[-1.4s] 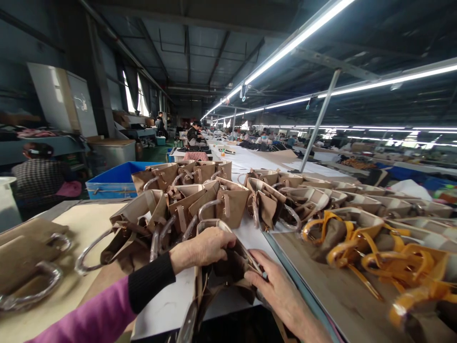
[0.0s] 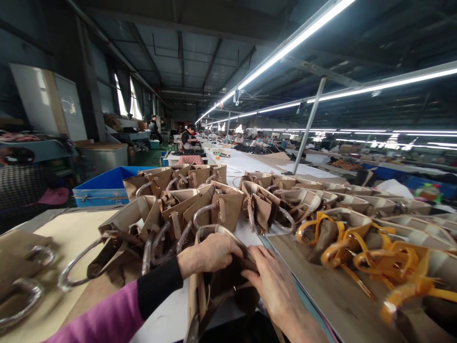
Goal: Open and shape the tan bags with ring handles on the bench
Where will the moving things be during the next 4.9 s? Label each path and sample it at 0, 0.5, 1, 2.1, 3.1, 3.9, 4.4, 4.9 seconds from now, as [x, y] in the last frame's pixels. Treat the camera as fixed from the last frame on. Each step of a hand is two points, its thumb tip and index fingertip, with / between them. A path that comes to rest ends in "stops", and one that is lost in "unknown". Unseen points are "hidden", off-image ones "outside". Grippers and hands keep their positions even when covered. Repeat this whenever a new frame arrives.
tan handbag with plastic-wrapped ring handles: [225, 288] [226, 283] [233, 279] [242, 281] [242, 280] [239, 285] [237, 281] [238, 280]
left hand: [228, 259]/[244, 266] [227, 252]/[233, 255] [200, 243]/[222, 222] [239, 237]/[236, 240] [235, 236]/[233, 233] [235, 242]/[239, 241] [237, 239]/[238, 240] [237, 238]/[237, 240]
right hand: [251, 271]/[248, 262] [248, 255]/[247, 261] [258, 256]/[266, 267] [269, 259]/[280, 271] [267, 254]/[273, 266] [260, 250]/[266, 264] [244, 240]/[248, 250] [272, 253]/[273, 264]

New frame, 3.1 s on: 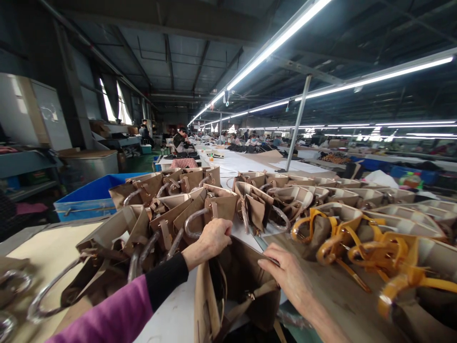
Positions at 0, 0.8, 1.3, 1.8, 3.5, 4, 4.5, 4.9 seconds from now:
tan handbag with plastic-wrapped ring handles: [236, 291] [233, 297] [230, 292] [231, 290] [229, 280] [239, 296] [239, 293] [236, 290]
left hand: [227, 241]/[225, 239] [227, 249]/[232, 247] [229, 245]/[231, 246] [229, 244]/[230, 246] [213, 243]/[223, 241] [236, 247]/[247, 248] [237, 240]/[236, 247] [233, 238]/[232, 243]
right hand: [260, 259]/[267, 272] [253, 255]/[259, 270] [236, 246]/[242, 256] [265, 257]/[267, 269] [245, 255]/[242, 255] unknown

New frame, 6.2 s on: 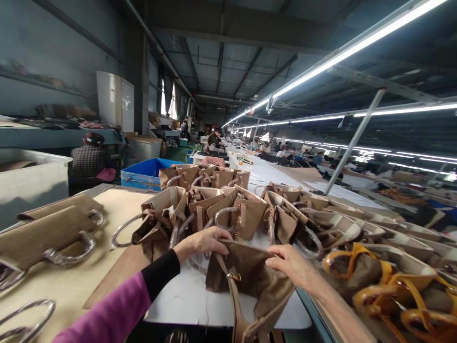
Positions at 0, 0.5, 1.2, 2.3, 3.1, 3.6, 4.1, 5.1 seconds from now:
tan handbag with plastic-wrapped ring handles: [250, 284] [248, 283] [252, 288] [245, 280] [245, 279] [245, 278] [251, 273] [251, 273]
left hand: [228, 255]/[232, 250] [234, 245]/[237, 242] [252, 265]/[250, 263] [246, 246]/[245, 253] [240, 246]/[239, 245] [244, 247]/[242, 236] [245, 244]/[239, 251] [242, 242]/[244, 248]
right hand: [271, 263]/[273, 268] [267, 260]/[267, 265] [268, 261]/[266, 256] [265, 251]/[264, 261] [267, 246]/[266, 254] [268, 247]/[266, 254] [276, 246]/[274, 254] [276, 246]/[276, 254]

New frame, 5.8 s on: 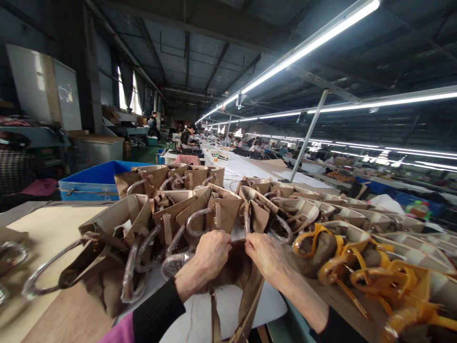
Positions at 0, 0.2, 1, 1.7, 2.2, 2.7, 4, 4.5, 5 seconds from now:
tan handbag with plastic-wrapped ring handles: [232, 278] [235, 278] [239, 278] [237, 280] [231, 289] [228, 302] [274, 317] [207, 319] [199, 306]
left hand: [228, 246]/[227, 253] [235, 243]/[235, 248] [245, 244]/[243, 245] [244, 241]/[244, 247] [234, 244]/[229, 250] [213, 256]/[212, 253] [222, 338]/[217, 268] [182, 259]/[193, 257] [169, 261]/[193, 236]
right hand: [253, 243]/[251, 252] [253, 243]/[251, 250] [259, 254]/[254, 253] [254, 246]/[251, 246] [249, 244]/[249, 249] [236, 245]/[240, 252] unknown

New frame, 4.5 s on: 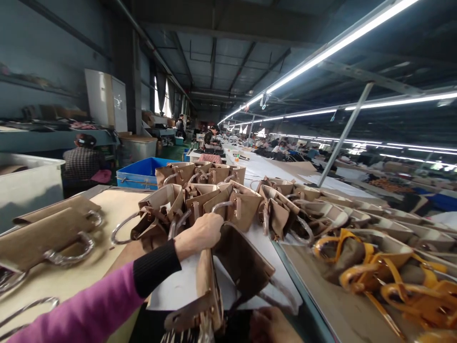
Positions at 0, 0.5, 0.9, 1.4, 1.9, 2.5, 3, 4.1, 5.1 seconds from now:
tan handbag with plastic-wrapped ring handles: [228, 278] [222, 272] [229, 269] [235, 272] [232, 272] [233, 269] [233, 273] [228, 267] [227, 265]
left hand: [211, 233]/[218, 234] [200, 235]/[218, 220] [206, 234]/[221, 225] [224, 232]/[229, 232] [226, 240]/[225, 245] [230, 248]/[239, 239] [237, 242]/[233, 243] [234, 231]/[233, 235] [233, 239]/[232, 244]

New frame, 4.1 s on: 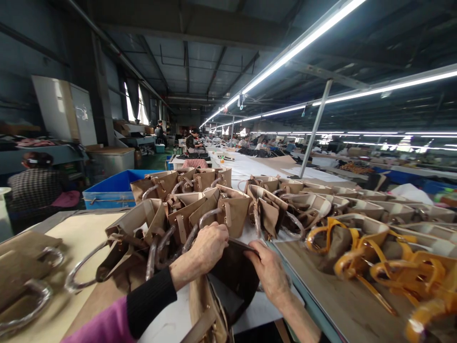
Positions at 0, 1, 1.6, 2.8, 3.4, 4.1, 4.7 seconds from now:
tan handbag with plastic-wrapped ring handles: [223, 289] [221, 288] [220, 285] [227, 277] [225, 275] [225, 276] [221, 278]
left hand: [225, 243]/[224, 249] [224, 254]/[224, 260] [224, 245]/[224, 254] [225, 237]/[226, 245] [225, 234]/[226, 242] [225, 236]/[226, 242] [223, 238]/[224, 243]
right hand: [249, 250]/[250, 257] [249, 253]/[245, 252] [253, 257]/[246, 254] [253, 239]/[252, 247] [245, 246]/[248, 231] [248, 238]/[245, 242] [239, 238]/[236, 245]

